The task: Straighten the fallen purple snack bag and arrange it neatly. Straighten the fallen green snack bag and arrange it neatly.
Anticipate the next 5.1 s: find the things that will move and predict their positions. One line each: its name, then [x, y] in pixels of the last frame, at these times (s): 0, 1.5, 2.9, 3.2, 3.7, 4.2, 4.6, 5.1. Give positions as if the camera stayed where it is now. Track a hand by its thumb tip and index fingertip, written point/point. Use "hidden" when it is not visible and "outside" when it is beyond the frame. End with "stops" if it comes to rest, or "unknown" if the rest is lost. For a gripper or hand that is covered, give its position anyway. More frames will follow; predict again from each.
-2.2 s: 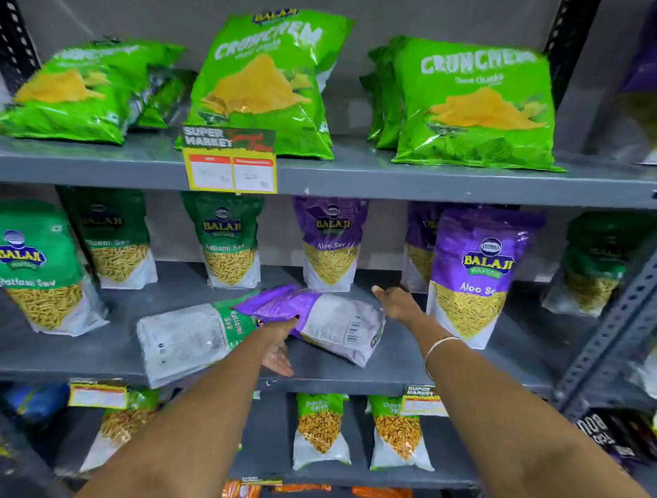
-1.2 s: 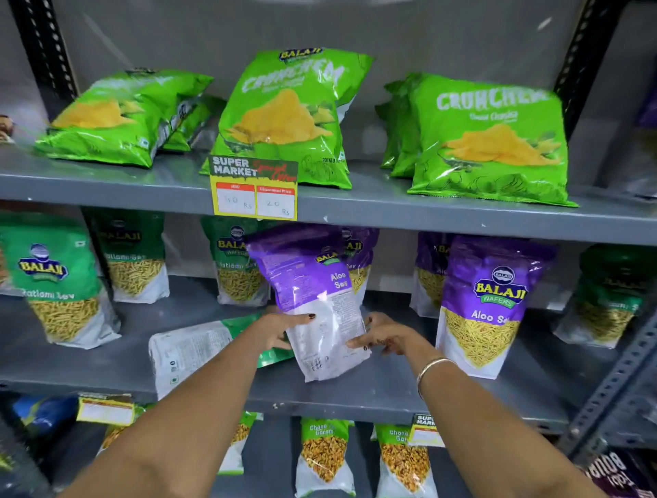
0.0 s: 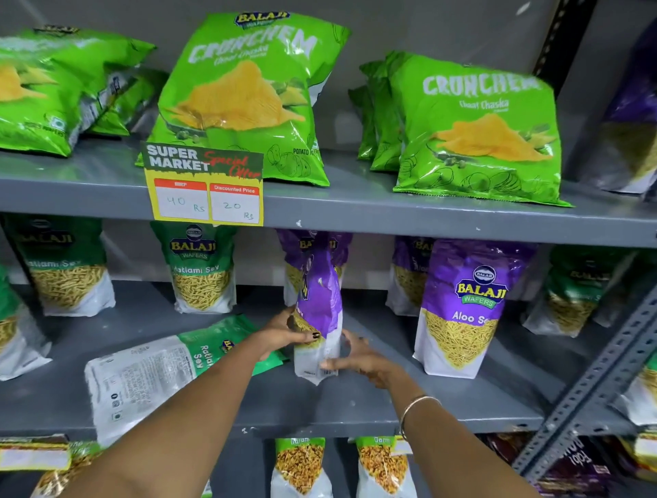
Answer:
purple Aloo Sev bag: [318, 311] [333, 302] stops
green Ratlami Sev bag: [169, 372] [182, 374] [166, 297] [157, 303] [163, 302] [185, 298] [172, 301] [178, 293]
left hand: [311, 341]/[307, 315] [170, 336]/[162, 334] [139, 345]/[143, 313] [123, 338]/[140, 333] [160, 338]/[161, 303] [153, 330]/[151, 309] [161, 329]/[144, 318] outside
right hand: [318, 365]/[330, 335] [283, 371]/[294, 380] [172, 312]/[215, 307] [167, 319]/[190, 327] [140, 358]/[192, 323] [194, 340]/[223, 309] [179, 335]/[200, 308] [112, 370]/[119, 376]

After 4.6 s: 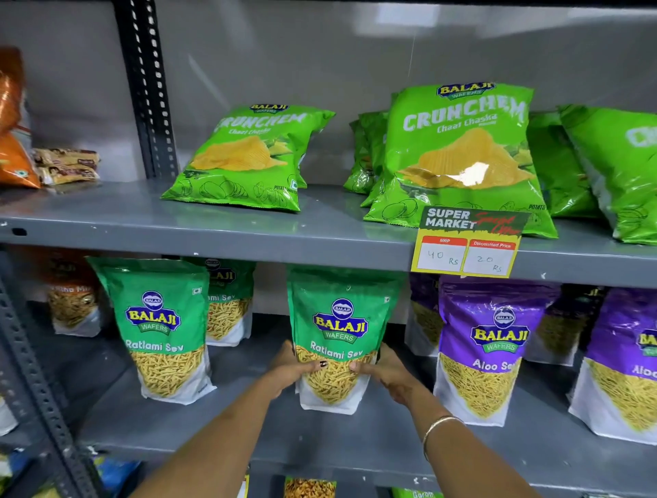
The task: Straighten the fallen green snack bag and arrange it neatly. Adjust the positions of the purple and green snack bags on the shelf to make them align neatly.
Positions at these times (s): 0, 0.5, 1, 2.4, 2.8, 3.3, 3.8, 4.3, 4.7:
green Ratlami Sev bag: [337, 339] [341, 331] [341, 331] [341, 331] [340, 332] [334, 357] [334, 368] [334, 365] [327, 371]
green Ratlami Sev bag: [159, 329] [159, 329] [160, 327] [130, 359] stops
left hand: [322, 366]/[305, 353] [189, 390]/[175, 402] [149, 387]/[145, 367] [180, 465]/[155, 479] [319, 386]/[294, 359] [316, 416]/[299, 402] [313, 428]/[294, 409] [311, 425]/[295, 405] [311, 472]/[288, 477]
right hand: [346, 373]/[350, 346] [289, 404]/[297, 411] [160, 382]/[194, 352] [259, 417]/[275, 431] [346, 381]/[369, 359] [341, 414]/[360, 382] [342, 431]/[360, 394] [336, 426]/[360, 390] [391, 421]/[424, 408]

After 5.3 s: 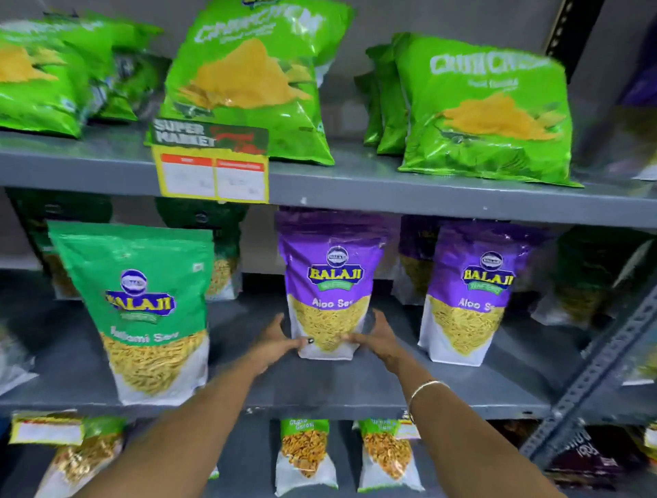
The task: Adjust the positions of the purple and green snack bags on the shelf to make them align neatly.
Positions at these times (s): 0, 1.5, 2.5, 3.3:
purple Aloo Sev bag: [332, 287] [335, 320] stops
purple Aloo Sev bag: [477, 292] [477, 292] [469, 310] [481, 317]
left hand: [313, 343]/[297, 324] [361, 418]/[350, 435] [468, 370]/[443, 353] [481, 377]/[449, 358]
right hand: [342, 341]/[359, 318] [417, 372]/[442, 356] [494, 370]/[491, 344] [505, 378]/[502, 351]

